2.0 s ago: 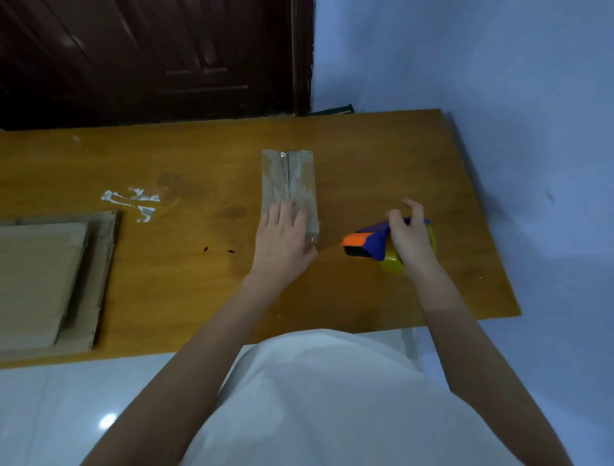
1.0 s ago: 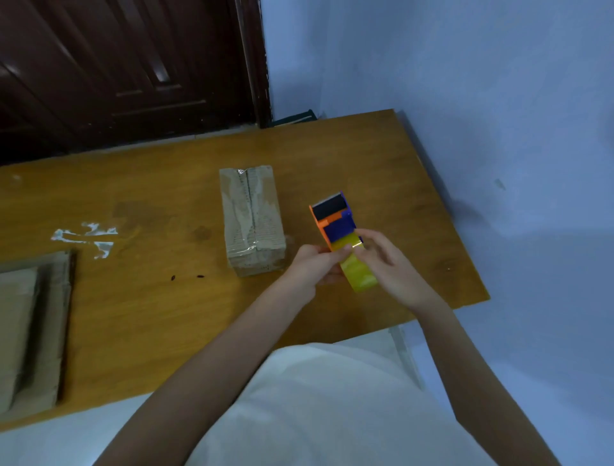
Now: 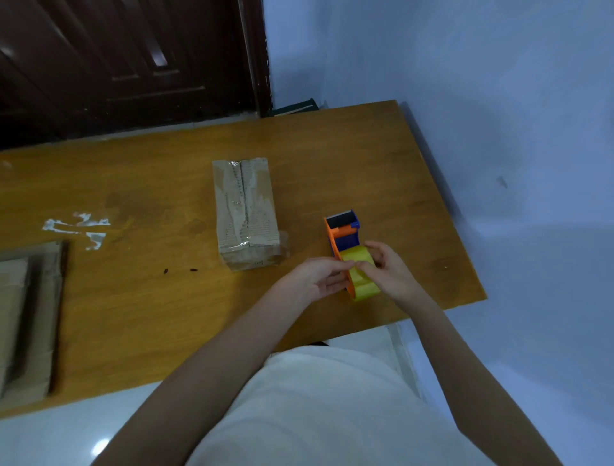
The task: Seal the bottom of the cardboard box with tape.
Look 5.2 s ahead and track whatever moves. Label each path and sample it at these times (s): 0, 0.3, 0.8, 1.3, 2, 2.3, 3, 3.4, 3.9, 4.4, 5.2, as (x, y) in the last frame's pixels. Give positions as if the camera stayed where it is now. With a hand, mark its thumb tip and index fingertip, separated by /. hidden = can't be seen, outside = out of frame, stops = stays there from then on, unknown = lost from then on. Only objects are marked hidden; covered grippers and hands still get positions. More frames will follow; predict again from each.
orange and blue tape dispenser with yellow tape roll: (350, 256) (353, 256) (350, 258) (355, 258) (354, 253) (353, 255) (323, 270) stops
left hand: (357, 266)/(353, 261) (357, 275)/(352, 266) (353, 291)/(351, 276) (347, 251)/(352, 264) (355, 253)/(350, 255) (355, 259)/(351, 258) (316, 270)/(319, 265) (222, 239)/(214, 219) (241, 239)/(238, 218) (230, 240)/(234, 221) (219, 261)/(216, 242)
right hand: (355, 261)/(362, 241) (357, 273)/(362, 251) (356, 290)/(359, 257) (358, 262)/(359, 246) (369, 268)/(367, 247) (369, 264)/(367, 254) (360, 239)/(361, 234) (294, 228)/(287, 217) (279, 237)/(279, 238) (275, 241)/(272, 245) (280, 250)/(278, 239)

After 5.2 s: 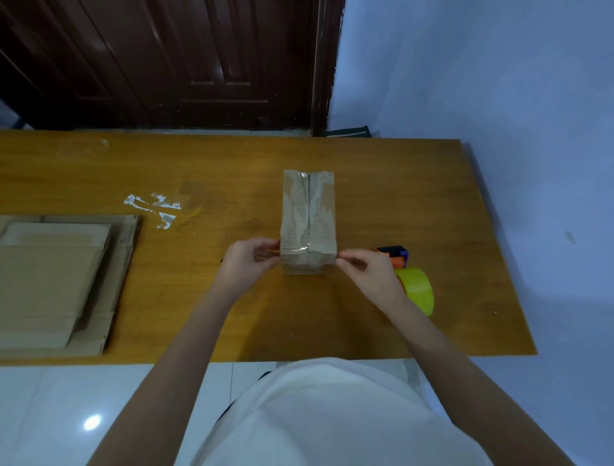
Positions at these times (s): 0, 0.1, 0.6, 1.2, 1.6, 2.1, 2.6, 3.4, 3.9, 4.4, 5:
small taped cardboard box: (309, 220) (309, 220) (309, 220) (309, 220) (309, 220) (309, 220) (312, 219) (301, 223) (314, 216) (326, 228) (321, 223)
left hand: (281, 260)/(280, 242) (284, 261)/(281, 244) (285, 260)/(280, 244) (289, 238)/(288, 222) (304, 257)/(307, 238) (300, 255)/(304, 236) (283, 256)/(308, 233) (280, 247)/(280, 247) unknown
right hand: (338, 262)/(338, 251) (337, 259)/(337, 251) (335, 255)/(335, 257) (335, 235)/(331, 220) (329, 256)/(328, 241) (324, 261)/(330, 244) (348, 243)/(328, 237) (342, 184)/(336, 183) (344, 259)/(342, 253) (316, 278)/(317, 269) (406, 308)/(447, 286)

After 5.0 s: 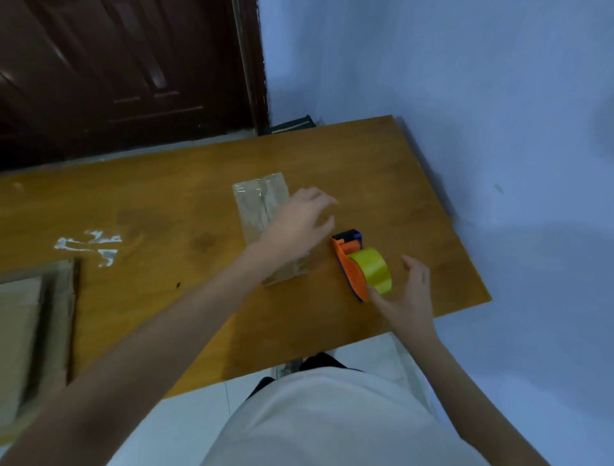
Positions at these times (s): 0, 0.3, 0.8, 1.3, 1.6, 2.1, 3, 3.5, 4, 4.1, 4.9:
orange and blue tape dispenser with yellow tape roll: (363, 267) (370, 269) (377, 268) (395, 240) (402, 228) (386, 230) (389, 240) (382, 234) (372, 235) stops
left hand: (333, 215)/(337, 198) (378, 276)/(371, 239) (383, 271)/(375, 242) (388, 233)/(375, 218) (389, 219)/(376, 209) (372, 216)/(359, 220) (362, 225)/(356, 230) (365, 227)/(358, 232) (349, 231)/(345, 237) (351, 226)/(348, 230) (360, 240)/(351, 235)
right hand: (365, 289)/(399, 259) (351, 299)/(390, 270) (363, 289)/(381, 288) (393, 257)/(415, 231) (412, 241)/(434, 211) (402, 245)/(411, 194) (410, 256)/(414, 214) (402, 249)/(407, 209) (399, 249)/(396, 207) (401, 244)/(401, 201) (396, 251)/(397, 201)

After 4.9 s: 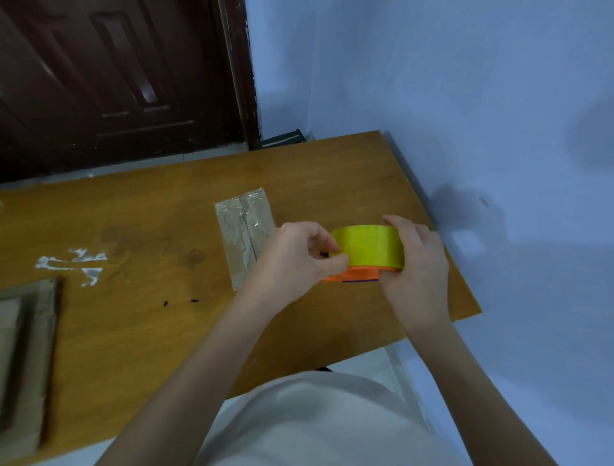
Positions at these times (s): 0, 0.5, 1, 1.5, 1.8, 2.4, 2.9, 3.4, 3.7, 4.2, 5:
orange and blue tape dispenser with yellow tape roll: (363, 255) (361, 257) (361, 263) (365, 267) (367, 267) (367, 256) (361, 248) (357, 249) (358, 251) (358, 248) (355, 255)
left hand: (349, 258)/(339, 253) (354, 255)/(335, 242) (355, 265)/(336, 252) (356, 271)/(342, 256) (374, 274)/(345, 258) (341, 252)/(345, 249) (344, 253)/(343, 248) (337, 249)/(338, 253) (334, 253)/(333, 257) (328, 244)/(326, 250) (335, 256)/(328, 227)
right hand: (385, 266)/(385, 217) (376, 262)/(387, 200) (386, 272)/(378, 223) (391, 272)/(383, 224) (392, 272)/(384, 224) (392, 265)/(386, 217) (387, 257)/(380, 210) (385, 260)/(375, 214) stops

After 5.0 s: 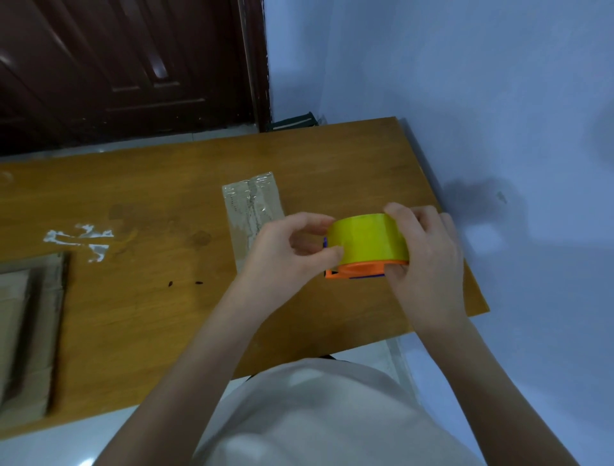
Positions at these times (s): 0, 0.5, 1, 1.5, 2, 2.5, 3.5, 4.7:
orange and blue tape dispenser with yellow tape roll: (366, 248) (364, 265) (363, 268) (369, 274) (368, 274) (357, 280) (347, 282) (350, 276)
left hand: (344, 248)/(339, 217) (337, 260)/(359, 239) (349, 258)/(353, 252) (336, 267)/(358, 259) (345, 258)/(347, 250) (337, 252)/(335, 257) (341, 272)/(345, 241) (318, 251)/(297, 275)
right hand: (394, 257)/(385, 207) (383, 262)/(374, 218) (378, 264)/(371, 224) (376, 266)/(375, 234) (376, 269)/(376, 231) (370, 271)/(365, 233) (363, 272)/(357, 229) (377, 271)/(370, 233)

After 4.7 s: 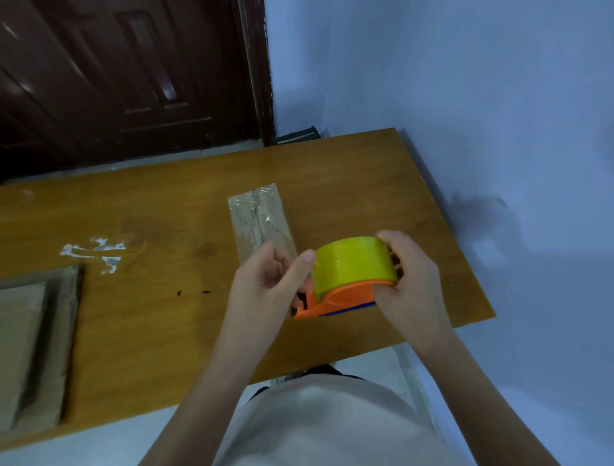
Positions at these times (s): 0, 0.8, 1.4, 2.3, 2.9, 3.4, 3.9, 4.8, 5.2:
orange and blue tape dispenser with yellow tape roll: (348, 279) (372, 262) (358, 260) (370, 249) (362, 248) (376, 246) (371, 234) (348, 258) (343, 268)
left hand: (316, 254)/(297, 278) (287, 262)/(285, 262) (264, 274)/(262, 278) (277, 256)/(281, 262) (268, 248)/(269, 254) (269, 258)/(281, 270) (265, 268)/(281, 276) (264, 271)/(278, 259) (308, 316)/(290, 272)
right hand: (376, 274)/(368, 238) (408, 259)/(402, 236) (389, 253)/(407, 187) (405, 239)/(430, 235) (373, 259)/(375, 257) (392, 248)/(390, 255) (392, 226)/(392, 222) (379, 260)/(364, 243) (379, 261)/(359, 264)

